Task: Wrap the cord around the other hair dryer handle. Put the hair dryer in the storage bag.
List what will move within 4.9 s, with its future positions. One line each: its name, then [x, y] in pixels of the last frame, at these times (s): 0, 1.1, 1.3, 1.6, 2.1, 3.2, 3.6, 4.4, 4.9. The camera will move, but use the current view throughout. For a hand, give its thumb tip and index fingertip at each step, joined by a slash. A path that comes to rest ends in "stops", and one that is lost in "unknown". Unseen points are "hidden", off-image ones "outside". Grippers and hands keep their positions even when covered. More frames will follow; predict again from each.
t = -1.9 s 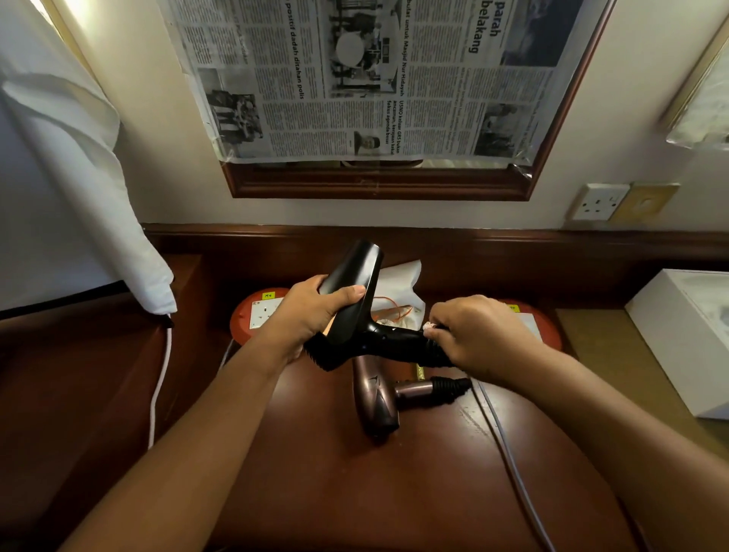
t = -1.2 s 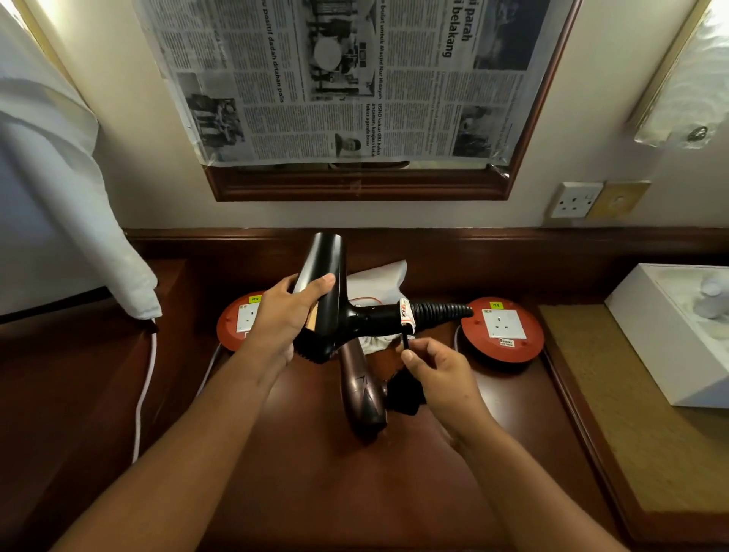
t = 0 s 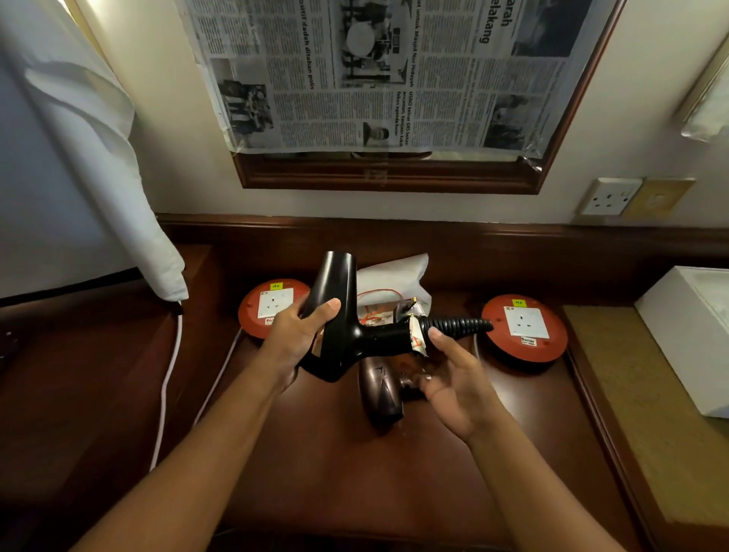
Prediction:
black hair dryer: [345, 332] [273, 435] [277, 440] [290, 438] [300, 434] stops
left hand: [338, 304]/[337, 297] [257, 417]/[255, 411] [263, 421]/[259, 414] [280, 416]/[279, 408] [294, 409]/[288, 393] [291, 417]/[281, 386] [292, 417]/[287, 389] [351, 374]/[343, 356] [365, 349]/[360, 335]
right hand: [425, 336]/[411, 326] [314, 421]/[372, 412] [315, 432]/[374, 428] [329, 440]/[384, 446] [340, 435]/[393, 443] [341, 442]/[366, 437] [353, 441]/[372, 433] [426, 373]/[434, 363] [423, 350]/[425, 342]

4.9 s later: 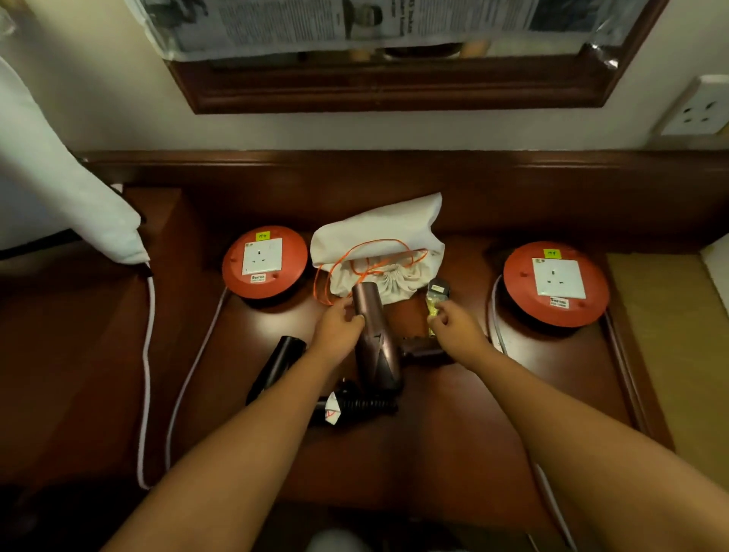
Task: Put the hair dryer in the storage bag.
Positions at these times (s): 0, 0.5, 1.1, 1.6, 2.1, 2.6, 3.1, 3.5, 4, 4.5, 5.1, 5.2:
white drawstring storage bag: [379, 248] [378, 245] [382, 246] [392, 244] [382, 239] [341, 282] [327, 294] [335, 292] [339, 301] [331, 309] [326, 317] [325, 315]
left hand: [360, 316]/[355, 298] [381, 271]/[386, 263] [381, 274]/[380, 275] [389, 242]/[379, 236] [376, 162]/[368, 159] [323, 196]/[324, 193] [305, 220]/[302, 221] [310, 213]/[300, 204] [312, 219]/[314, 219] [309, 229]/[310, 227] [297, 225]/[296, 230] [291, 226]/[290, 232]
right hand: [429, 317]/[433, 306] [400, 271]/[396, 267] [391, 277]/[391, 279] [403, 232]/[400, 226] [390, 153]/[388, 143] [333, 195]/[328, 182] [315, 223]/[313, 214] [323, 207]/[318, 195] [328, 221]/[326, 218] [319, 233]/[320, 232] [316, 225]/[326, 246] [320, 225]/[324, 243]

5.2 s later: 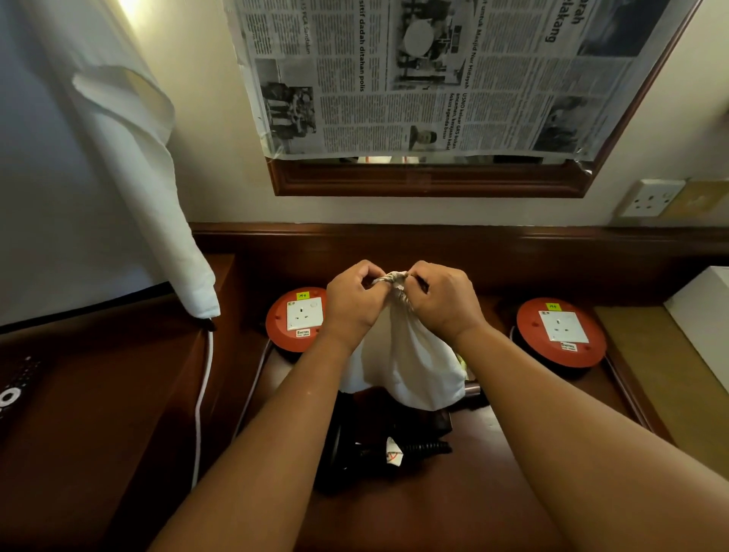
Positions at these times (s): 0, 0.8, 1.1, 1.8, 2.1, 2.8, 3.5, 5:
white drawstring storage bag: [402, 353] [402, 356] [401, 356] [406, 350] [405, 346] [403, 343] [410, 343] [399, 326]
left hand: [389, 277]/[388, 282] [378, 277]/[378, 294] [365, 289]/[374, 299] [388, 276]/[377, 300] [372, 272]/[368, 298] [358, 281]/[358, 303] [380, 270]/[376, 289] [358, 260]/[351, 284]
right hand: [411, 277]/[412, 291] [413, 277]/[413, 286] [417, 279]/[416, 287] [418, 279]/[418, 277] [416, 274]/[416, 279] [429, 278]/[422, 283] [431, 281]/[431, 295] [451, 262]/[461, 289]

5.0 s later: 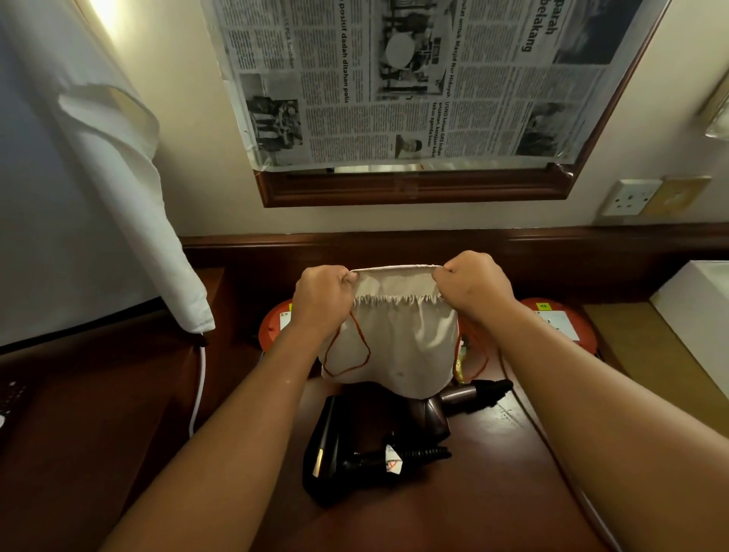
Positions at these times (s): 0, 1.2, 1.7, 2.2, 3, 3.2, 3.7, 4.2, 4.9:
white drawstring storage bag: [393, 333] [397, 324] [390, 338] [412, 338] [421, 329] [421, 314] [411, 308] [408, 281] [414, 282]
left hand: [349, 269]/[344, 293] [375, 256]/[371, 274] [414, 270]/[400, 263] [355, 257]/[355, 268] [393, 259]/[375, 241] [358, 238]/[350, 245] [317, 247]/[312, 263] [302, 235]/[307, 246] [320, 257]/[323, 252]
right hand: [441, 267]/[452, 293] [452, 263]/[434, 274] [423, 262]/[407, 249] [460, 258]/[447, 242] [435, 236]/[416, 242] [444, 244]/[433, 259] [463, 245]/[462, 264] [511, 231]/[506, 249] [505, 212]/[494, 215]

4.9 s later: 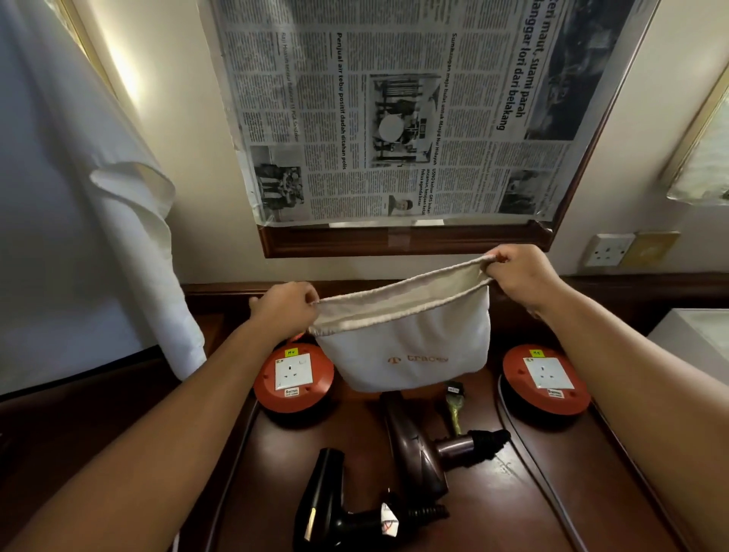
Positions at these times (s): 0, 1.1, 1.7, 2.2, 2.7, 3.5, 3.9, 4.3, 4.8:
metallic bronze hair dryer: [417, 458] [417, 458] [417, 458] [417, 458] [417, 458] [417, 458] [421, 460] [415, 458] [428, 483]
white drawstring storage bag: [407, 332] [418, 332] [427, 347] [406, 327] [401, 347] [403, 388] [405, 398] stops
left hand: [317, 307]/[320, 303] [357, 230]/[355, 236] [336, 329]/[341, 329] [325, 278]/[330, 295] [326, 344]/[338, 332] [353, 428]/[337, 406] [394, 459]/[384, 449] [432, 451]/[386, 441] [452, 483]/[399, 461]
right hand: [489, 267]/[479, 270] [476, 300]/[472, 295] [475, 285]/[465, 267] [488, 267]/[480, 262] [480, 324]/[473, 321] [496, 412]/[489, 401] [507, 446]/[493, 425] [483, 463]/[473, 438] [498, 513]/[485, 470]

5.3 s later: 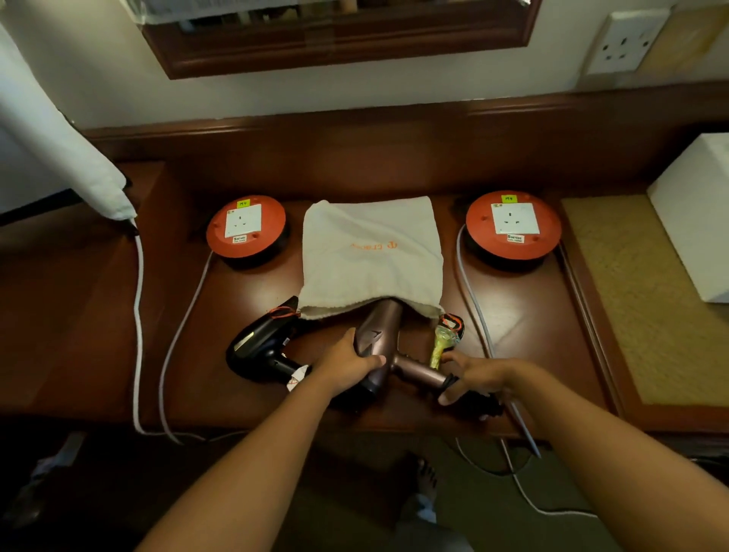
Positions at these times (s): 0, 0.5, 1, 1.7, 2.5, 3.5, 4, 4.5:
metallic bronze hair dryer: [379, 345] [392, 348] [378, 346] [388, 345] [385, 334] [351, 306] [345, 266] [389, 291]
left hand: [388, 358]/[361, 334] [399, 375]/[372, 335] [378, 383]/[362, 339] [349, 332]/[343, 314] [340, 290]/[336, 295] [326, 249]/[331, 249] [312, 246]/[317, 245] [304, 286]/[309, 274]
right hand: [441, 404]/[435, 364] [449, 424]/[434, 372] [411, 399]/[425, 376] [423, 376]/[442, 348] [431, 337]/[431, 313] [390, 297]/[392, 293] [374, 261]/[383, 263] [375, 277]/[382, 282]

